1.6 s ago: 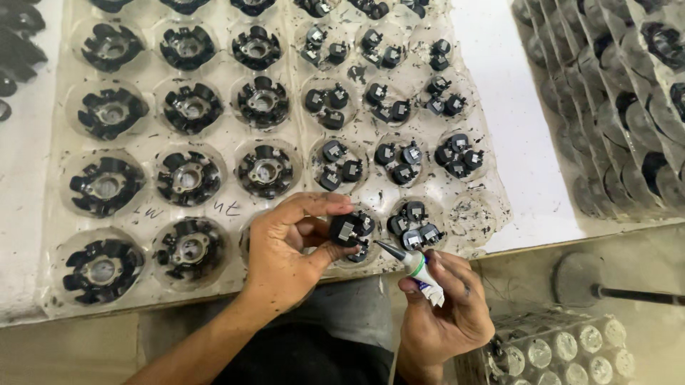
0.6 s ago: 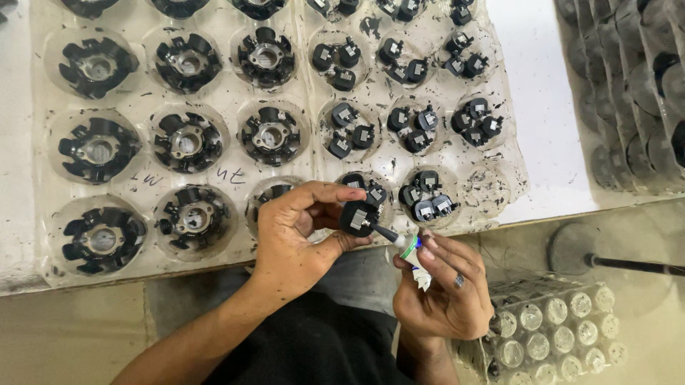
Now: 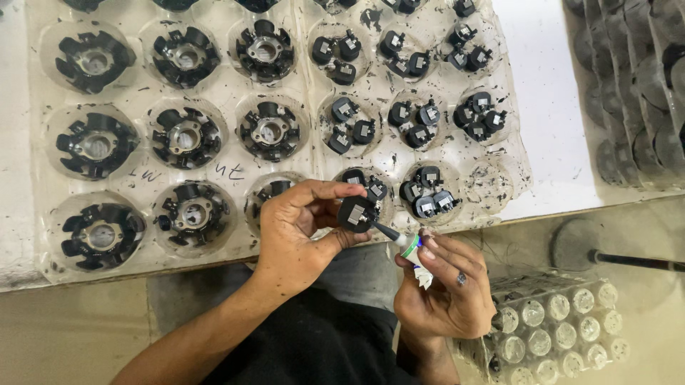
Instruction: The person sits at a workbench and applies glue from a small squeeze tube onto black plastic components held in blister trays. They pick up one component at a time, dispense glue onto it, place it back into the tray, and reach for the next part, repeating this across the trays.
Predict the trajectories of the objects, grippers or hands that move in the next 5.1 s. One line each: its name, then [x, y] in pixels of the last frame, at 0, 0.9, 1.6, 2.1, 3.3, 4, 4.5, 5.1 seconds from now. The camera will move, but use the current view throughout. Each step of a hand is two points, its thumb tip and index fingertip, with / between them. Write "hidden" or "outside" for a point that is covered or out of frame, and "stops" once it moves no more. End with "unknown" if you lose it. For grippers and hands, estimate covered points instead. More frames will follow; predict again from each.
small glue squeeze tube: [411, 248] [412, 245] [410, 244] [447, 245] [548, 194] [548, 191] [559, 193] [459, 249]
small black plastic component: [356, 214] [369, 229] [365, 228] [366, 210] outside outside outside outside
small black plastic component: [464, 6] [464, 6] [464, 6] [464, 6] [464, 6] [463, 8] [499, 55] [399, 204]
left hand: [364, 234]/[355, 193] [360, 238]/[370, 210] [354, 238]/[366, 214] [367, 223]/[371, 193] outside [451, 6]/outside [427, 83]/[443, 50] [379, 220]/[380, 181]
right hand: [406, 247]/[425, 249] [400, 246]/[425, 261] [399, 244]/[423, 257] [444, 253]/[472, 257] [544, 195]/[560, 200] [543, 192]/[558, 197] [554, 199]/[576, 202] [441, 250]/[479, 259]

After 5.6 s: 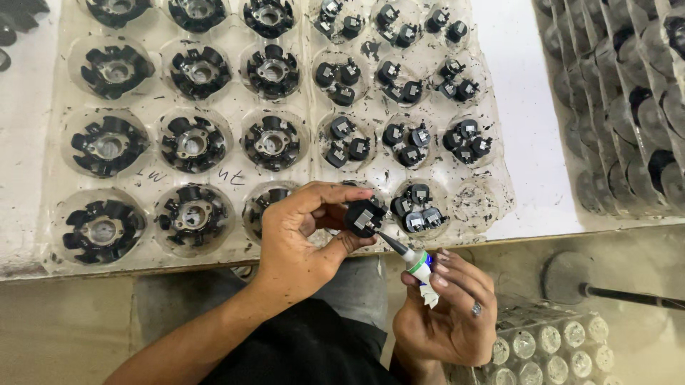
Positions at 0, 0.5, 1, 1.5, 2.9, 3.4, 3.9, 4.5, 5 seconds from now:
small glue squeeze tube: [420, 266] [406, 259] [407, 260] [426, 262] [543, 215] [516, 198] [511, 202] stops
small black plastic component: [363, 218] [359, 218] [356, 216] [368, 230] [403, 109] [455, 33] [450, 45] stops
left hand: [368, 238]/[367, 196] [363, 240]/[361, 196] [360, 235]/[357, 196] [372, 249]/[374, 211] [395, 134]/[398, 101] [431, 43]/[454, 24] [421, 68]/[441, 56] [439, 74]/[455, 63] [445, 62]/[459, 51]
right hand: [409, 263]/[438, 274] [405, 255]/[420, 268] [407, 259]/[420, 267] [415, 255]/[442, 267] [542, 219]/[559, 224] [515, 202]/[527, 203] [508, 205]/[522, 208] stops

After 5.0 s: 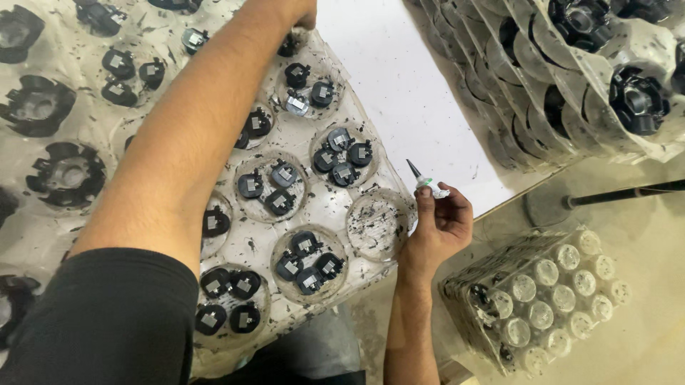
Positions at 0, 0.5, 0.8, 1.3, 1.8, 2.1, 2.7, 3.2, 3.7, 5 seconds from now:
small glue squeeze tube: [428, 186] [442, 184] [455, 182] [324, 310] [241, 380] [230, 383] [239, 367] [238, 366] [255, 356] [239, 353]
small black plastic component: hidden [257, 24] [187, 225] [189, 322] [150, 353] [145, 356] [159, 346] [173, 331] [199, 323] [219, 325]
left hand: [302, 51]/[311, 34] [265, 53]/[239, 26] [211, 239]/[171, 208] [217, 330]/[187, 290] [192, 355]/[154, 318] [191, 361]/[152, 319] [198, 357]/[161, 315] [204, 347]/[168, 306] [213, 344]/[199, 298] [198, 345]/[216, 308]
right hand: [427, 190]/[441, 188] [441, 192]/[452, 189] [455, 187]/[465, 184] [319, 315]/[343, 309] [226, 379]/[254, 384] [220, 379]/outside [243, 353]/[238, 379] [243, 354]/[239, 378] [242, 378]/[278, 345] [230, 351]/[250, 359]

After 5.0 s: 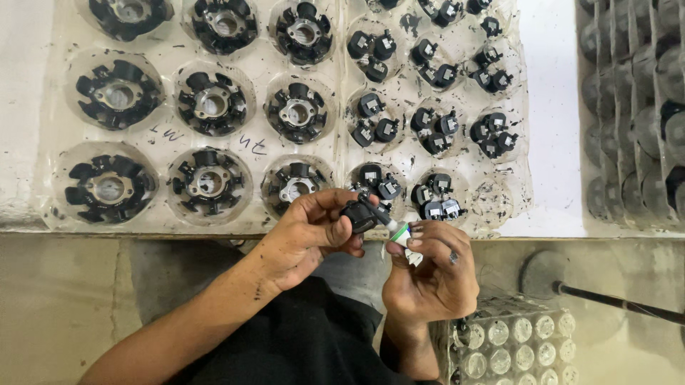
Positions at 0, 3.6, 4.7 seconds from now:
small glue squeeze tube: [401, 235] [544, 226] [425, 219]
small black plastic component: [359, 215] [501, 11] [501, 11]
small black plastic component: hidden outside [321, 171]
left hand: [347, 220]/[359, 201] outside [329, 197]/[325, 152]
right hand: [389, 232]/[414, 242] [538, 225]/[550, 230] [423, 221]/[443, 228]

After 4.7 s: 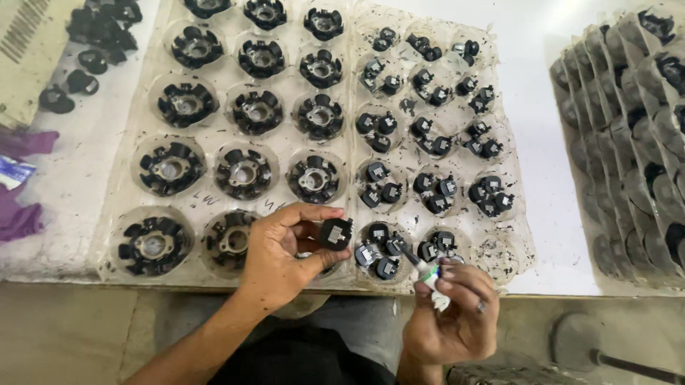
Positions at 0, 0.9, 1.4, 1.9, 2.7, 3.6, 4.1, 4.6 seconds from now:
small glue squeeze tube: [430, 277] [377, 290] [377, 292] [381, 283] [373, 284] [454, 294] [451, 314] [451, 314]
small black plastic component: [335, 233] [328, 255] [327, 254] [329, 255] [332, 265] [357, 100] hidden hidden
left hand: [342, 256]/[339, 216] [338, 277]/[339, 233] [338, 277]/[339, 232] [339, 276]/[341, 233] [330, 276]/[345, 248] [360, 118]/[360, 85] [359, 42]/[363, 24] [364, 44]/[367, 29]
right hand: [428, 279]/[447, 286] [371, 288]/[387, 296] [373, 290]/[387, 298] [372, 285]/[396, 287] [365, 281]/[386, 290] [450, 292]/[469, 301] [446, 314]/[465, 320] [444, 312]/[464, 319]

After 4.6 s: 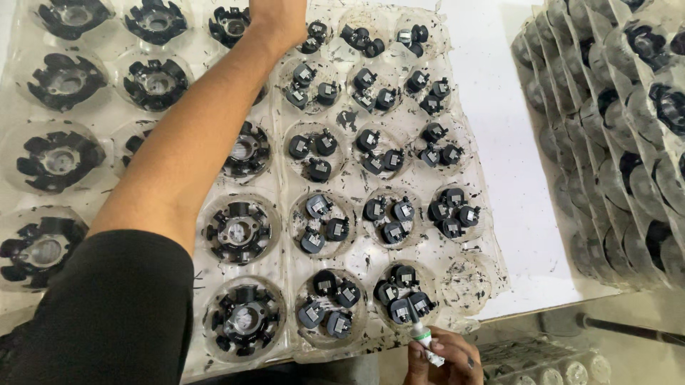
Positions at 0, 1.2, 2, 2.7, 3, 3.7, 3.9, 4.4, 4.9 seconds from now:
small glue squeeze tube: [424, 339] [429, 331] outside outside outside outside outside [318, 382] [317, 374]
small black plastic component: [310, 45] [307, 85] [259, 327] [261, 343] [257, 339] [256, 345] [249, 351] [281, 344] [283, 341]
left hand: [299, 34]/[299, 15] [306, 91]/[321, 75] [275, 347]/[267, 300] [274, 368]/[268, 314] [271, 363]/[266, 310] [271, 360]/[262, 318] [261, 361]/[247, 324] [276, 365]/[285, 315] [274, 355]/[292, 320]
right hand: [417, 337]/[438, 344] [420, 331]/[442, 336] outside [307, 377]/outside [311, 373]/outside outside outside [312, 371]/outside [312, 360]/[327, 382]

